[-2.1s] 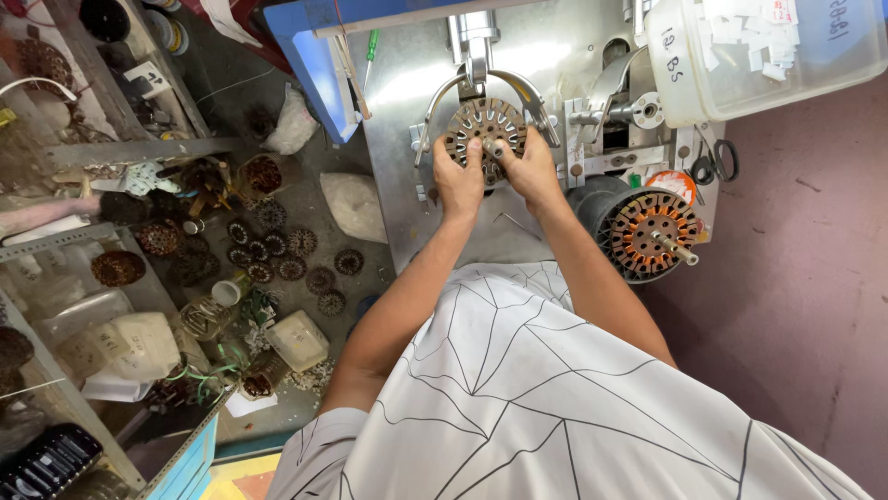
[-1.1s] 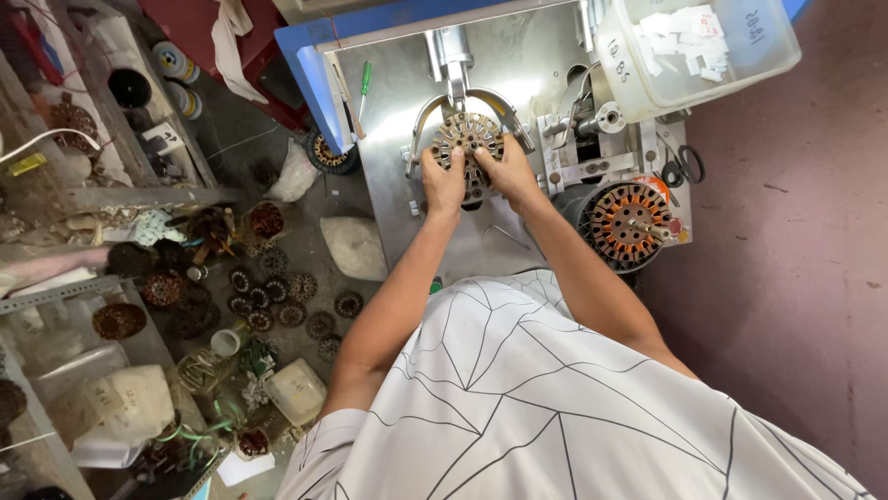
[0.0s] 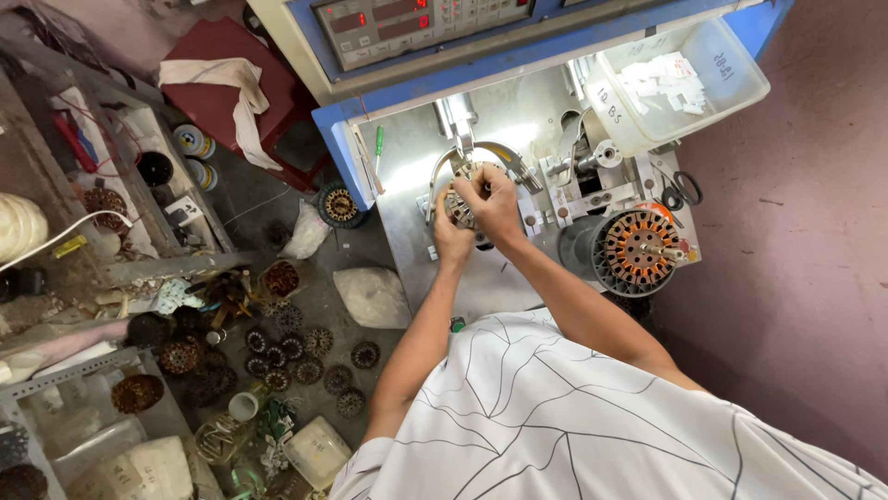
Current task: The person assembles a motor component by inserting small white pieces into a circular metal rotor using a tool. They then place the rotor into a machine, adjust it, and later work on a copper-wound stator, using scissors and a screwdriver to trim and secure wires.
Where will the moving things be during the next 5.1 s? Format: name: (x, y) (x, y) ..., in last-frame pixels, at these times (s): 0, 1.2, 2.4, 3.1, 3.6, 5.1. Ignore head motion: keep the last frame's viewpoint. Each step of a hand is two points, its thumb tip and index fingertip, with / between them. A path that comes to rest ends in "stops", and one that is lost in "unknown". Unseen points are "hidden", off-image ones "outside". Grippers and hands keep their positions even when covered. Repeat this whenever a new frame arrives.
unwound slotted metal stator with shaft: (469, 199) (473, 193) (462, 201) (513, 263) (511, 258) (480, 262)
thin metal hex key: (509, 267) (509, 267) (509, 267) (509, 267) (509, 267) (622, 207)
left hand: (478, 217)/(452, 188) (484, 219)/(478, 199) (483, 197)/(479, 188) (493, 238)/(475, 215) (498, 249)/(487, 236) (608, 204)/(600, 201)
right hand: (460, 181)/(479, 195) (470, 194)/(476, 182) (441, 203)/(455, 224) (488, 266)/(497, 282) (497, 288)/(499, 261) (661, 216)/(660, 204)

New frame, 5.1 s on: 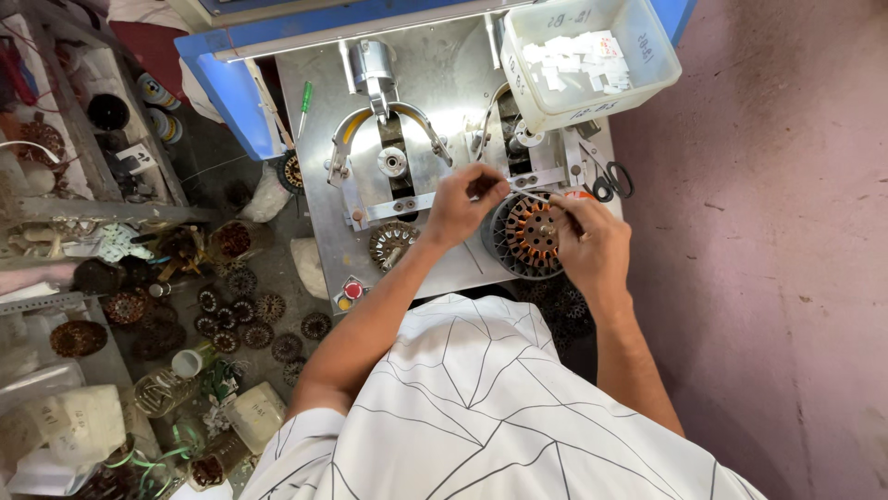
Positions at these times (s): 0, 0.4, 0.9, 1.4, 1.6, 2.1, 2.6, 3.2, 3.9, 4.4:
thin metal hex key: (530, 193) (549, 171) (526, 185) (528, 181) (528, 178) (533, 174) (533, 174) (541, 170) (468, 237) (468, 237)
left hand: (509, 187)/(505, 183) (539, 151)/(540, 161) (526, 145)/(527, 149) (526, 143)/(528, 146) (531, 140)/(532, 144) (528, 138)/(530, 145) (527, 141)/(527, 144) (527, 144)/(529, 146) (378, 200)/(383, 206) (374, 172)/(371, 172)
right hand: (551, 207)/(551, 192) (574, 174)/(572, 183) (542, 184)/(536, 197) (542, 178)/(535, 186) (543, 178)/(535, 186) (539, 177)/(543, 182) (541, 171)/(536, 180) (547, 173)/(547, 162) (528, 132)/(523, 124) (527, 135)/(523, 132)

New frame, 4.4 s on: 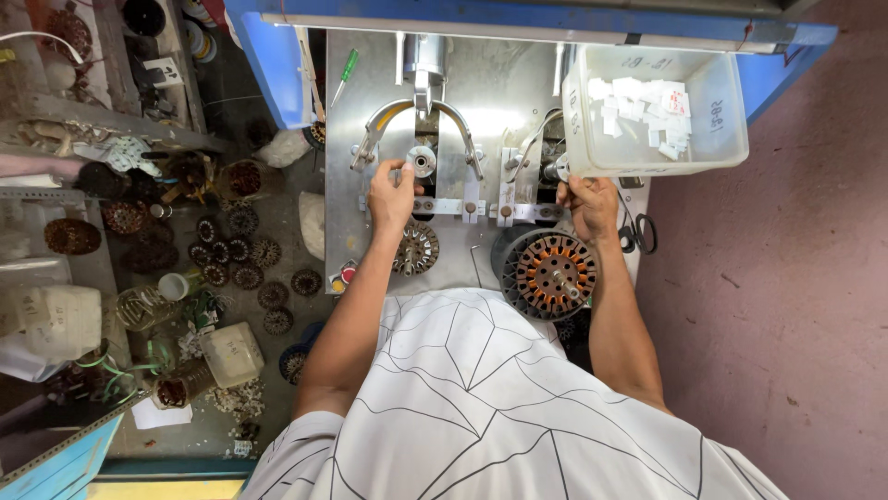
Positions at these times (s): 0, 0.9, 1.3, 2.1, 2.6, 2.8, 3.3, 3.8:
translucent plastic tub of white pieces: (653, 108) (653, 108) (653, 108) (651, 105) (643, 97) (638, 96) (635, 93) (614, 84)
silver cylindrical stator holder: (563, 168) (563, 166) (568, 201) (609, 247) (610, 255) (610, 256) (613, 255) (622, 265)
left hand: (409, 166)/(407, 164) (416, 156)/(419, 150) (457, 132)/(447, 118) (620, 173)/(594, 157) (595, 78)/(578, 83) (585, 71)/(575, 79) (611, 86)/(593, 88) (544, 38)/(540, 56)
right hand: (572, 176)/(568, 172) (566, 157)/(563, 163) (560, 200)/(560, 193) (599, 245)/(597, 239) (599, 251)/(596, 242) (599, 253)/(597, 242) (600, 250)/(601, 247) (611, 260)/(610, 256)

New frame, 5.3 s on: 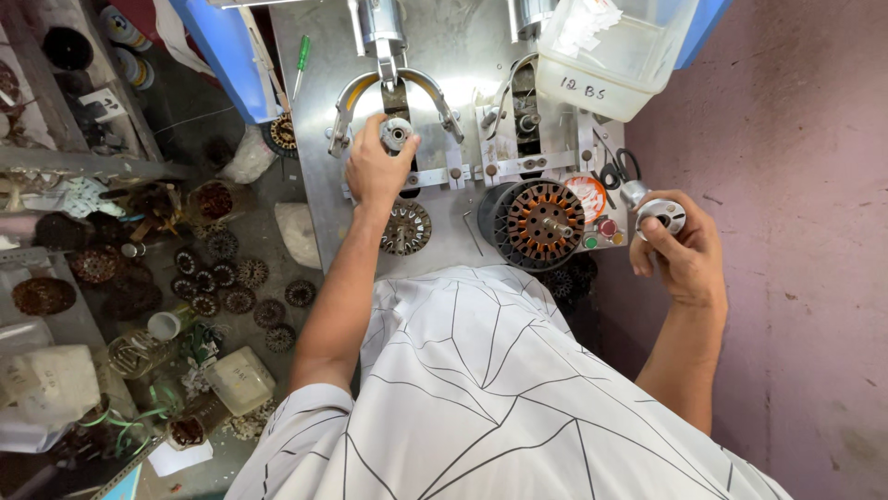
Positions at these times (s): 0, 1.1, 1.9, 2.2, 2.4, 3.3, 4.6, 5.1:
unwound slotted metal stator with shaft: (404, 226) (404, 226) (404, 226) (404, 226) (404, 226) (404, 226) (404, 226) (387, 186)
silver cylindrical stator holder: (656, 215) (436, 136) (408, 132) stops
steel cylindrical stator holder with ringed top: (397, 135) (333, 245) (560, 162) (579, 136) (579, 122) (517, 133) stops
left hand: (410, 138)/(385, 122) (312, 247)/(324, 231) (553, 173)/(563, 140) (581, 133)/(593, 111) (578, 120)/(580, 106) (543, 236)/(534, 207) (261, 281)/(246, 273) (329, 210)/(310, 201)
right hand: (645, 218)/(641, 209) (419, 131)/(412, 137) (574, 181)/(574, 143) (595, 141)/(594, 120) (597, 126)/(595, 112) (816, 176)/(825, 134) (358, 294)/(351, 264) (347, 215)/(344, 204)

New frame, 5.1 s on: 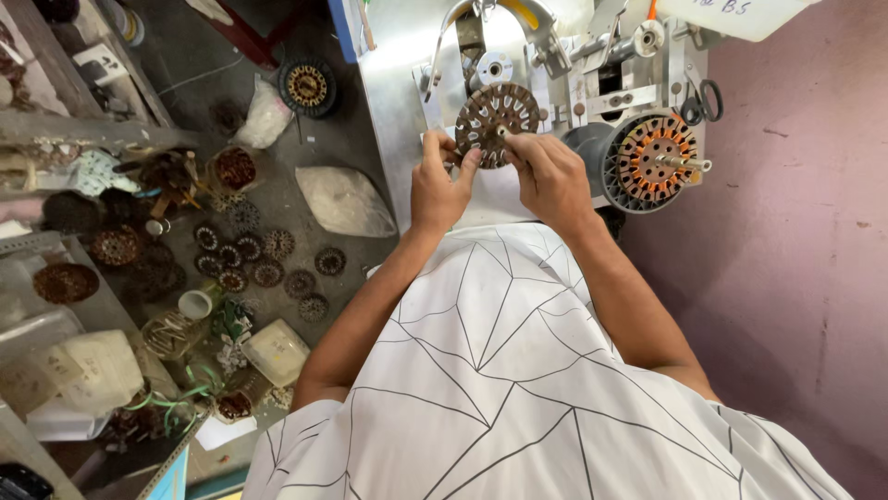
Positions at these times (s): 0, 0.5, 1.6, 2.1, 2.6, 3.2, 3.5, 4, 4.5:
unwound slotted metal stator with shaft: (498, 125) (489, 95) (465, 86) (465, 86) (465, 86) (465, 86) (451, 99) (445, 102) (445, 105)
thin metal hex key: hidden hidden (492, 188) (482, 156) (489, 142) stops
left hand: (475, 154)/(450, 148) (475, 115)/(445, 114) (491, 191)/(502, 193) (471, 128)/(486, 122) (470, 126)/(474, 118) (469, 124)/(466, 117) (452, 126)/(429, 108) (455, 122)/(429, 105) (453, 129)/(436, 111)
right hand: (513, 153)/(513, 140) (502, 103)/(499, 93) (502, 180)/(502, 176) (490, 173)/(496, 159) (501, 166)/(500, 159) (492, 168)/(494, 159) stops

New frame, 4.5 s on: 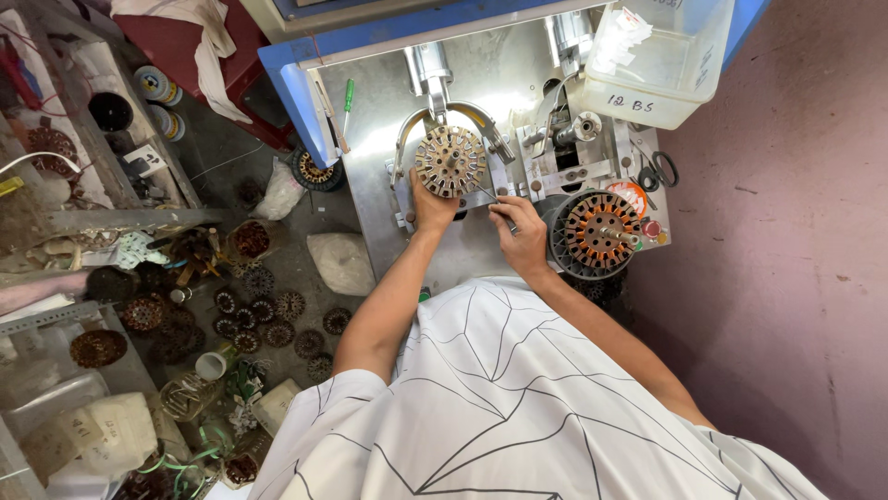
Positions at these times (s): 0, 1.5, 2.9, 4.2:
left hand: (457, 182)/(442, 166) (451, 180)/(445, 159) (466, 185)/(461, 178) (471, 198)/(466, 197)

